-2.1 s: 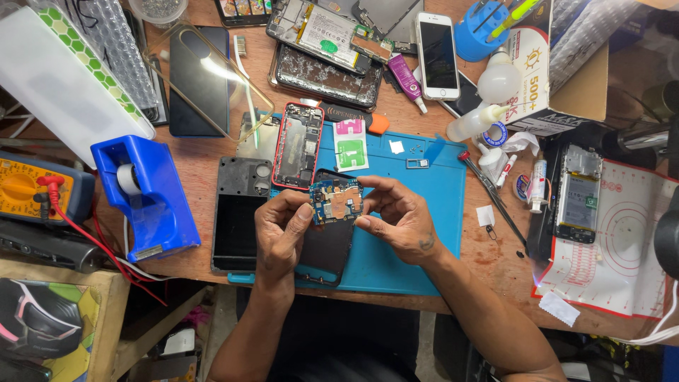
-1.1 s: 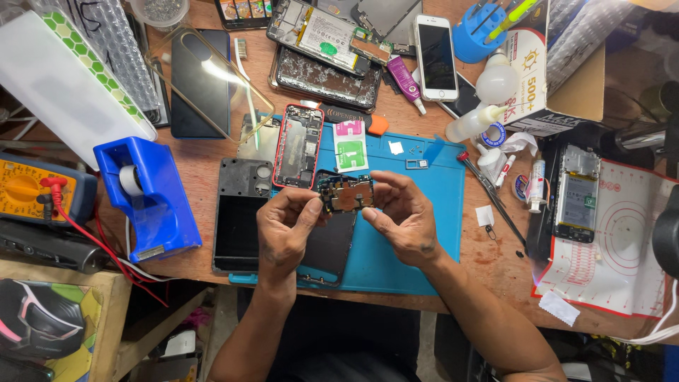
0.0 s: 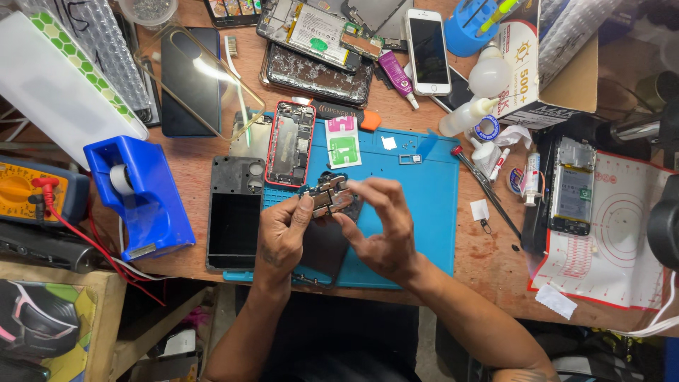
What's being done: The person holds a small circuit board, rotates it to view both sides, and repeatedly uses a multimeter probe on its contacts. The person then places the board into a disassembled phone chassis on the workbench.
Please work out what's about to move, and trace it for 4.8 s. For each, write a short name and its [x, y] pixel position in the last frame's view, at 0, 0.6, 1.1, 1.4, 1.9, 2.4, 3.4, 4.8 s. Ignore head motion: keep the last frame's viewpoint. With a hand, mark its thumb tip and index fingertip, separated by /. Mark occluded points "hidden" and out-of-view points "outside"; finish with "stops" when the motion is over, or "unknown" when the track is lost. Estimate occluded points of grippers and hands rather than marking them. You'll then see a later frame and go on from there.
small circuit board with copper shielding: [328, 198] [329, 203] [330, 205] [330, 205] [331, 206] [331, 206] [328, 206] [307, 254]
left hand: [309, 199]/[327, 207] [297, 202]/[315, 226] [298, 202]/[319, 221] [298, 204]/[315, 225] [299, 204]/[318, 222] [300, 203]/[315, 225] [292, 199]/[317, 217] [283, 260]/[294, 248]
right hand: [336, 217]/[351, 183] [333, 227]/[345, 171] [338, 227]/[345, 173] [338, 228]/[345, 174] [339, 230]/[346, 175] [339, 228]/[346, 176] [340, 231]/[345, 176] [327, 272]/[325, 229]

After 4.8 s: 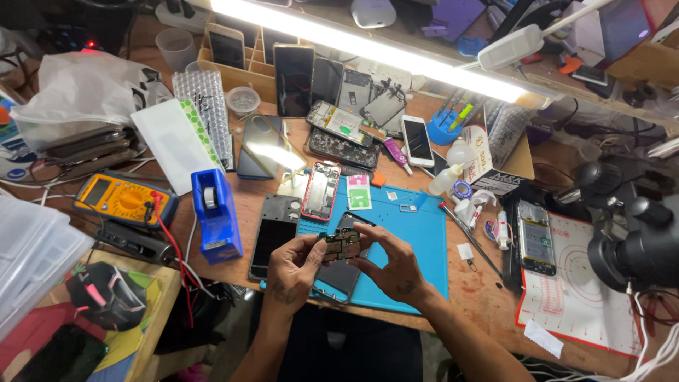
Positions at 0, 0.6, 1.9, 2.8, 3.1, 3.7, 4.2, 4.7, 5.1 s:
small circuit board with copper shielding: [339, 245] [262, 288] [203, 301] [295, 268] [315, 264] [321, 266] [319, 267] [299, 271] [268, 274]
left hand: [324, 244]/[330, 243] [238, 299]/[253, 282] [191, 322]/[182, 310] [270, 283]/[271, 271] [291, 279]/[291, 267] [298, 277]/[299, 270] [297, 275]/[297, 266] [284, 280]/[282, 274] [245, 285]/[250, 280]
right hand: [351, 265]/[354, 224] [280, 307]/[280, 258] [219, 322]/[217, 275] [303, 291]/[317, 246] [321, 286]/[339, 242] [328, 287]/[344, 244] [327, 286]/[342, 242] [306, 292]/[317, 248] [279, 294]/[288, 249]

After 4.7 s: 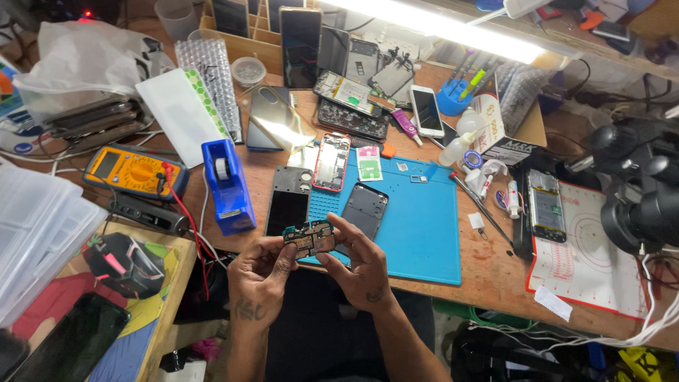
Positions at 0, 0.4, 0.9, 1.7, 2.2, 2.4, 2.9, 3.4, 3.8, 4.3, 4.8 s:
small circuit board with copper shielding: [310, 239] [279, 242] [232, 252] [94, 312] [95, 311] [97, 312] [98, 312] [100, 309] stops
black computer mouse with pink stripes: [124, 265] [124, 265] [124, 265] [114, 264] [114, 259] [116, 262] [116, 257] stops
left hand: [295, 249]/[293, 243] [257, 252]/[261, 248] [213, 269]/[218, 260] [82, 336]/[90, 333] [82, 335]/[90, 331] [83, 334]/[91, 331] [83, 334]/[93, 330] [84, 331]/[97, 329] stops
right hand: [317, 259]/[328, 216] [290, 262]/[299, 217] [249, 269]/[253, 221] [131, 296]/[82, 259] [134, 296]/[85, 258] [131, 297]/[89, 259] [132, 297]/[92, 266] [128, 302]/[86, 272] [126, 302]/[84, 272] [135, 300]/[84, 268] [132, 295]/[95, 256]

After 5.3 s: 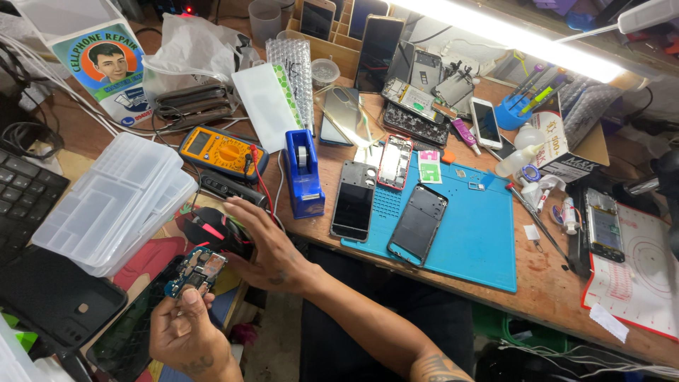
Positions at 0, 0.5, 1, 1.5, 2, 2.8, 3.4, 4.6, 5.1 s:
small circuit board with copper shielding: [196, 273] [330, 218] [403, 215] [453, 211] [464, 204] [466, 205] [478, 207] [528, 207] [528, 204]
left hand: [192, 289]/[192, 290] [318, 233]/[313, 226] [394, 225]/[391, 216] [440, 219]/[433, 204] [450, 213]/[446, 195] [458, 224]/[444, 193] [479, 230]/[477, 203] [484, 242]/[489, 226] [479, 248]/[481, 228]
right hand: [228, 260]/[227, 206] [375, 227]/[371, 198] [417, 232]/[429, 206] [463, 227]/[485, 197] [471, 220]/[491, 194] [468, 223]/[490, 194] [486, 225]/[477, 191] [562, 215]/[502, 191] [562, 213]/[503, 187]

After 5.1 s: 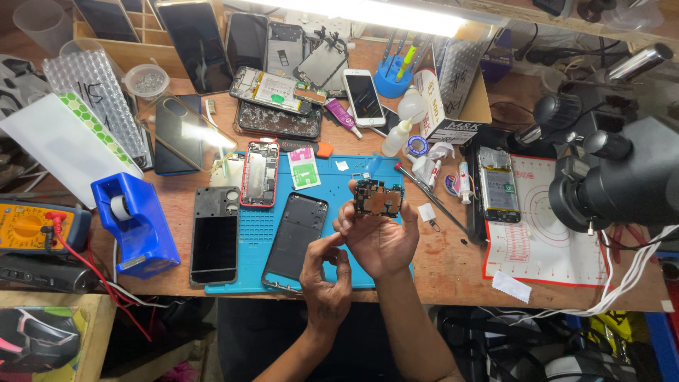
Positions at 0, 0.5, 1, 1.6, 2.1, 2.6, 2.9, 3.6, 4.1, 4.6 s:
left hand: [346, 255]/[340, 235] [346, 253]/[343, 237] [345, 255]/[344, 238] [345, 254]/[342, 239] [343, 254]/[341, 237] [342, 255]/[339, 239] [350, 267]/[351, 258] [352, 273]/[353, 265] [342, 278]/[342, 272] [245, 234]/[244, 225]
right hand: [413, 203]/[352, 185] [413, 203]/[356, 183] [414, 203]/[362, 203] [414, 199]/[360, 195] [414, 199]/[361, 197] [412, 200]/[361, 197] [419, 196]/[365, 197] [419, 200]/[367, 205] [396, 203]/[352, 198] [398, 203]/[352, 199]

